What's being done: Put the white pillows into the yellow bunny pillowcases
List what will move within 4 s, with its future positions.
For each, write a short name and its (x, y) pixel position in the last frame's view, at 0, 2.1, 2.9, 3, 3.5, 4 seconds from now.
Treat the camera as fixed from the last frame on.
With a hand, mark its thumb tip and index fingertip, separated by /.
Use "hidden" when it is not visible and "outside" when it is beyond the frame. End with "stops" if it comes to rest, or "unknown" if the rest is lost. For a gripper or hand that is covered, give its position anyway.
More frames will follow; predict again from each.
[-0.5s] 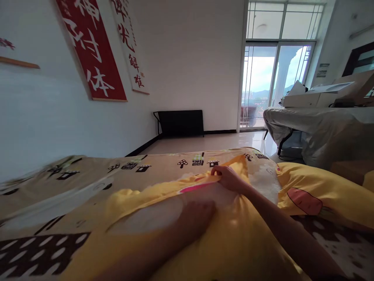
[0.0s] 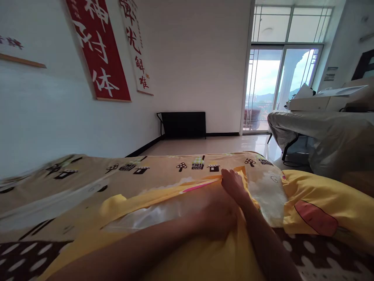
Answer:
yellow bunny pillowcase: (202, 246) (207, 237) (208, 240) (208, 237) stops
white pillow: (169, 212) (172, 219) (176, 211) (176, 212) (175, 213) (170, 221)
left hand: (230, 229)/(235, 227) (233, 193)/(229, 194) (236, 201)/(238, 197) (241, 202)/(240, 204) (236, 195)/(241, 189) (234, 189)/(238, 185)
right hand: (227, 181)/(221, 179) (238, 180)/(234, 174) (240, 180)/(235, 174) (238, 180)/(233, 175) (239, 182)/(232, 179) (235, 183)/(226, 178)

